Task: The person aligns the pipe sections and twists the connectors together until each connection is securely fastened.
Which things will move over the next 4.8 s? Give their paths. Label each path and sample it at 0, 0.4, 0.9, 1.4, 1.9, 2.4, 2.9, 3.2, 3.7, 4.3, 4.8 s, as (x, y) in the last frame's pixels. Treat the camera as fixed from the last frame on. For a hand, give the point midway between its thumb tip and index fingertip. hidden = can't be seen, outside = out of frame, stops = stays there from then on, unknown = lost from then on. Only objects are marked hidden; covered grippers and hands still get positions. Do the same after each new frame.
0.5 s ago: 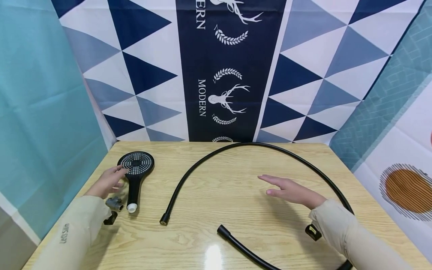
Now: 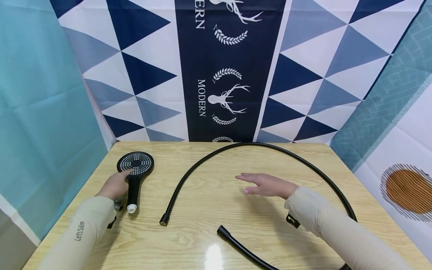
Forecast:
black handheld shower head: (135, 174) (135, 172) (134, 175) (134, 176) (131, 185) (120, 171) (120, 164) (117, 159) (114, 153) (114, 147) (119, 143)
black shower hose: (316, 170) (316, 170) (316, 170) (316, 170) (316, 170) (316, 170) (315, 169) (314, 168) (327, 174) (339, 177) (345, 178)
left hand: (135, 178) (150, 191) (165, 188) (176, 186) (179, 191) (170, 175) (175, 166) (176, 163) (178, 159) (178, 151) (186, 149)
right hand: (247, 185) (239, 186) (219, 189) (191, 199) (193, 207) (178, 212) (178, 215) (183, 220) (186, 202) (218, 169) (230, 166)

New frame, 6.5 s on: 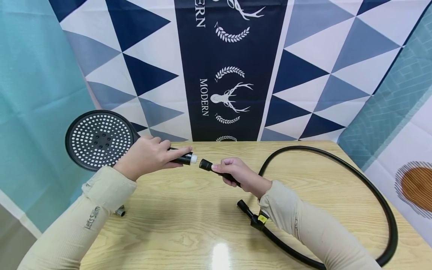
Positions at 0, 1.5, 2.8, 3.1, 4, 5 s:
black shower hose: (364, 178) (375, 185) (375, 185) (377, 183) (383, 186) (387, 186)
left hand: (193, 156) (194, 154) (195, 158) (194, 160) (187, 170) (188, 167)
right hand: (227, 171) (215, 160) (210, 166) (207, 168) (201, 177) (202, 173)

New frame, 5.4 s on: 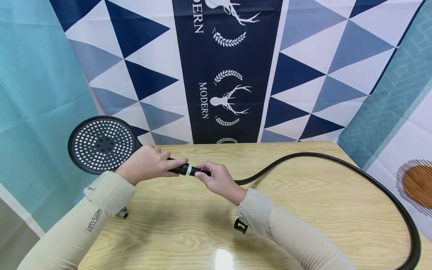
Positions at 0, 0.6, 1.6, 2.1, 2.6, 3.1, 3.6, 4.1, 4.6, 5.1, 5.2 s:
black shower hose: (380, 185) (381, 184) (382, 184) (384, 188) (383, 193) (383, 198) (387, 199) (389, 202) (387, 202) (389, 204) (390, 204)

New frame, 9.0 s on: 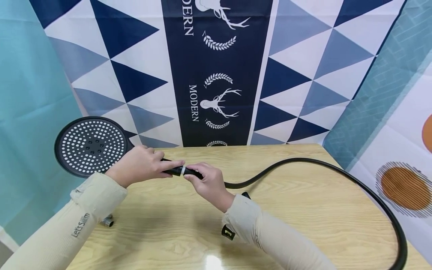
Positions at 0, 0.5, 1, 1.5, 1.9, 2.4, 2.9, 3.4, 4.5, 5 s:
black handheld shower head: (106, 151) (106, 151) (107, 151) (102, 151) (98, 155) (98, 163) (97, 163) (96, 159) stops
black shower hose: (367, 188) (368, 188) (370, 190) (370, 190) (372, 192) stops
left hand: (185, 168) (183, 169) (182, 170) (182, 169) (180, 173) (179, 177) (178, 177) (177, 172) (182, 171) (182, 171)
right hand: (192, 171) (191, 174) (190, 175) (190, 176) (188, 178) (187, 182) (185, 180) (186, 174) (191, 174) (191, 174)

